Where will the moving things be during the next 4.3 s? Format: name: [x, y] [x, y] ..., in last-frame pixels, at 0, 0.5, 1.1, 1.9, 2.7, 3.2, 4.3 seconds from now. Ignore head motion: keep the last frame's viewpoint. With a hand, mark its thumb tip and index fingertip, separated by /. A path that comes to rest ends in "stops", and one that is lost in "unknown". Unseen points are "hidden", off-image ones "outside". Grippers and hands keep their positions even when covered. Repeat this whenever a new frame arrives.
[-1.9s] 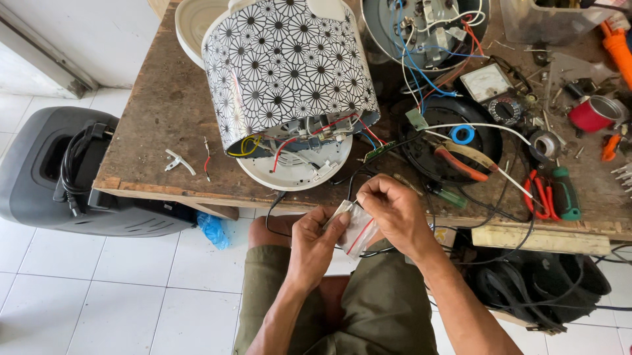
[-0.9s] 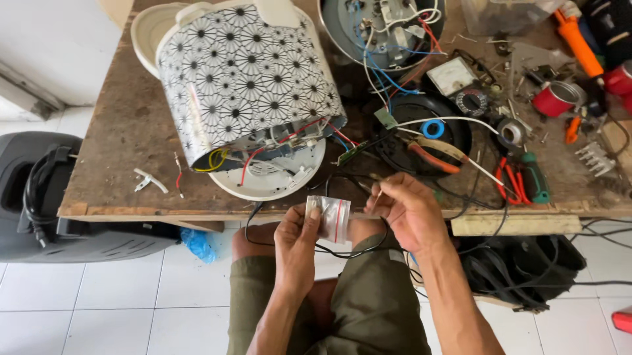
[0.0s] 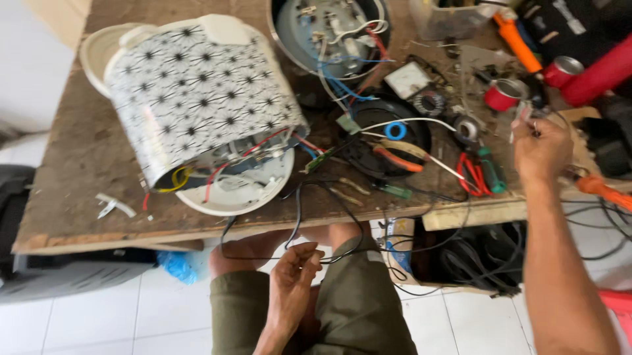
small clear zip bag with red stripe: [519, 120] hidden hidden [484, 141] stops
short red wire with metal ends: [146, 199] [146, 199] [146, 181] hidden [276, 235] [279, 234] [270, 218]
left hand: [316, 257]/[316, 246] [192, 252]/[190, 240] [155, 188]/[140, 181] [161, 235]/[167, 237] [262, 239]/[262, 234] [255, 238]/[258, 231] [265, 235]/[269, 234]
right hand: [515, 120]/[523, 120] [452, 168]/[446, 158] [356, 242]/[355, 239] [350, 179]/[347, 173] [289, 238]/[287, 237] [291, 240]/[289, 239] [339, 200]/[342, 190]

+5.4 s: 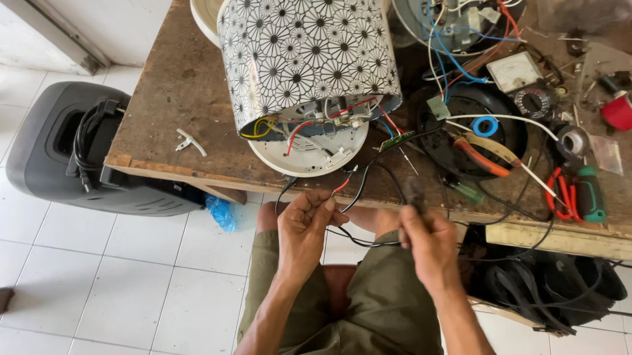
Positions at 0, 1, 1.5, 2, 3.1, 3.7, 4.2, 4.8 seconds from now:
short red wire with metal ends: [341, 186] [350, 192] [351, 195] [350, 194] [346, 201] stops
rusty brown-handled pliers: [415, 194] [356, 218] [353, 217] [351, 216] [350, 221] stops
left hand: [332, 203]/[334, 197] [330, 206]/[334, 205] [330, 209]/[335, 208] [328, 209]/[336, 209] [327, 213]/[328, 214] [328, 211]/[333, 209] [328, 213]/[333, 209] [328, 216]/[333, 207]
right hand: [405, 209]/[400, 230] [347, 226]/[360, 232] [348, 223]/[348, 220] [348, 223]/[350, 215] [339, 227]/[351, 235] [347, 229]/[348, 232] [347, 227]/[348, 220] [343, 224]/[361, 234]

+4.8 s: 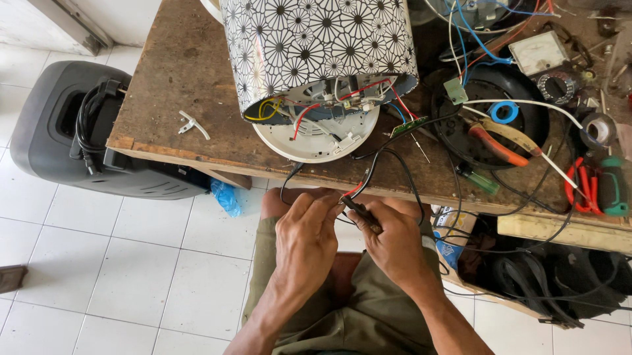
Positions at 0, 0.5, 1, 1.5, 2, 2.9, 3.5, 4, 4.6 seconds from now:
short red wire with metal ends: [354, 189] [354, 198] [352, 195] [350, 191] [345, 202] [352, 199] stops
rusty brown-handled pliers: [360, 212] [366, 218] [365, 214] [363, 213] [358, 221] [366, 218] [363, 219] [368, 228] [364, 227]
left hand: [335, 205]/[339, 195] [338, 216]/[341, 226] [341, 213]/[341, 218] [321, 210]/[333, 209] [320, 214]/[327, 212] [337, 221]/[337, 223] [341, 217]/[338, 213] [345, 236]/[344, 244] [339, 223]/[344, 230]
right hand: [350, 213]/[368, 223] [353, 215]/[362, 220] [358, 219]/[368, 217] [351, 214]/[363, 214] [350, 220]/[361, 216] [366, 223]/[370, 217] [355, 219]/[367, 220] [355, 227]/[360, 231] [349, 228]/[364, 239]

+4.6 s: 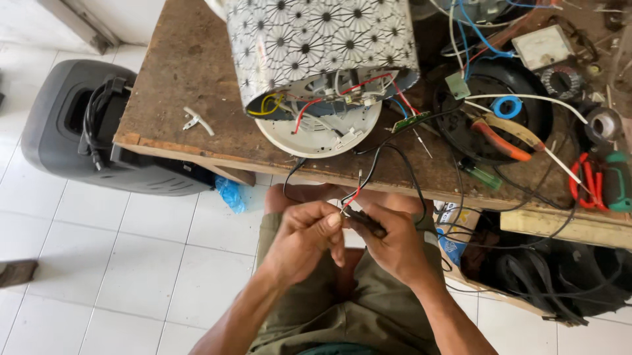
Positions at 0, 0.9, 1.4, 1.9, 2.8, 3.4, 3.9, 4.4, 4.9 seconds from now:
short red wire with metal ends: [354, 195] [350, 193] [356, 184] [369, 174] [343, 160] [346, 173] [348, 184] [350, 195] [361, 171]
rusty brown-handled pliers: [365, 221] [362, 215] [365, 209] [368, 202] [333, 183] [337, 190] [338, 200] [339, 208] [347, 192]
left hand: [340, 216]/[345, 223] [335, 210]/[333, 211] [357, 205]/[350, 181] [376, 201]/[376, 201] [346, 184]/[351, 203] [351, 191]/[347, 212] unknown
right hand: [350, 222]/[365, 233] [358, 216]/[367, 219] [355, 207]/[361, 221] [362, 215]/[364, 197] [396, 238]/[391, 221] outside outside outside [389, 174]/[383, 165]

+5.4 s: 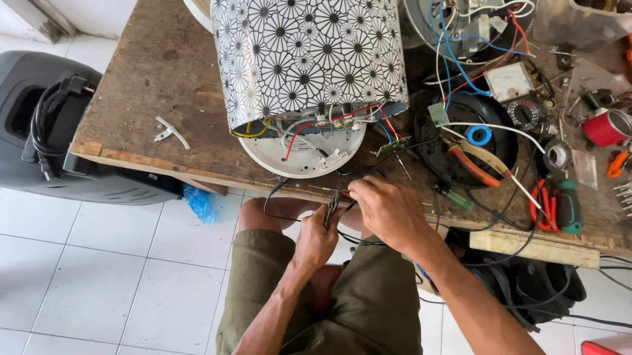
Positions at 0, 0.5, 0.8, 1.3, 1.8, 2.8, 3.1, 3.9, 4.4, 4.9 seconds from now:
short red wire with metal ends: [341, 192] [333, 190] [329, 188] [338, 186] [337, 180] [337, 217] [337, 217] [337, 225] [340, 223] [346, 216]
rusty brown-handled pliers: [331, 211] [334, 210] [331, 215] [332, 211] [331, 206] [299, 207] [292, 207] [289, 221] [293, 215] [330, 233]
small dark cutting tool: [348, 192] [353, 186] [356, 183] [361, 177] [341, 196] [364, 224] [369, 226] [374, 236] [379, 236] [382, 225]
left hand: [341, 209]/[330, 226] [341, 213]/[330, 227] [337, 214]/[333, 226] [337, 217]/[334, 224] [337, 213]/[338, 223] [329, 207]/[328, 208] [324, 212]/[324, 212] [327, 221]/[326, 220] [326, 218]/[329, 215] [342, 238]/[344, 220]
right hand: [353, 192]/[351, 191] [353, 195]/[350, 197] [347, 198]/[346, 195] [364, 181]/[363, 175] [342, 200]/[341, 189] [349, 218]/[345, 214] [348, 219]/[345, 217] [346, 228]/[345, 226] [351, 229]/[350, 226] [361, 214]/[359, 217]

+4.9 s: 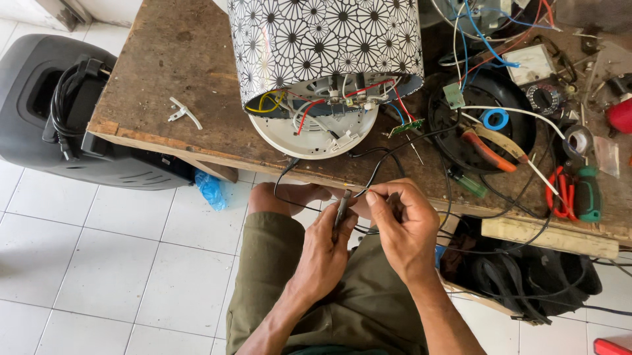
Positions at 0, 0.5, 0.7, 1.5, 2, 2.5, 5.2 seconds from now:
rusty brown-handled pliers: [341, 214] [348, 214] [318, 210] [312, 210] [306, 211] [342, 193] hidden
small dark cutting tool: [394, 204] [386, 208] [390, 210] [567, 75] hidden hidden hidden
thin-framed eyeglasses: hidden hidden hidden hidden [631, 68] [559, 137] hidden
left hand: [353, 218]/[355, 202] [351, 221]/[356, 204] [338, 215]/[342, 205] [339, 214]/[339, 213] [331, 213]/[330, 212] [371, 194]/[373, 180] unknown
right hand: [373, 193]/[371, 197] [366, 200]/[365, 197] [368, 200]/[365, 201] [572, 91]/[569, 65] outside outside unknown

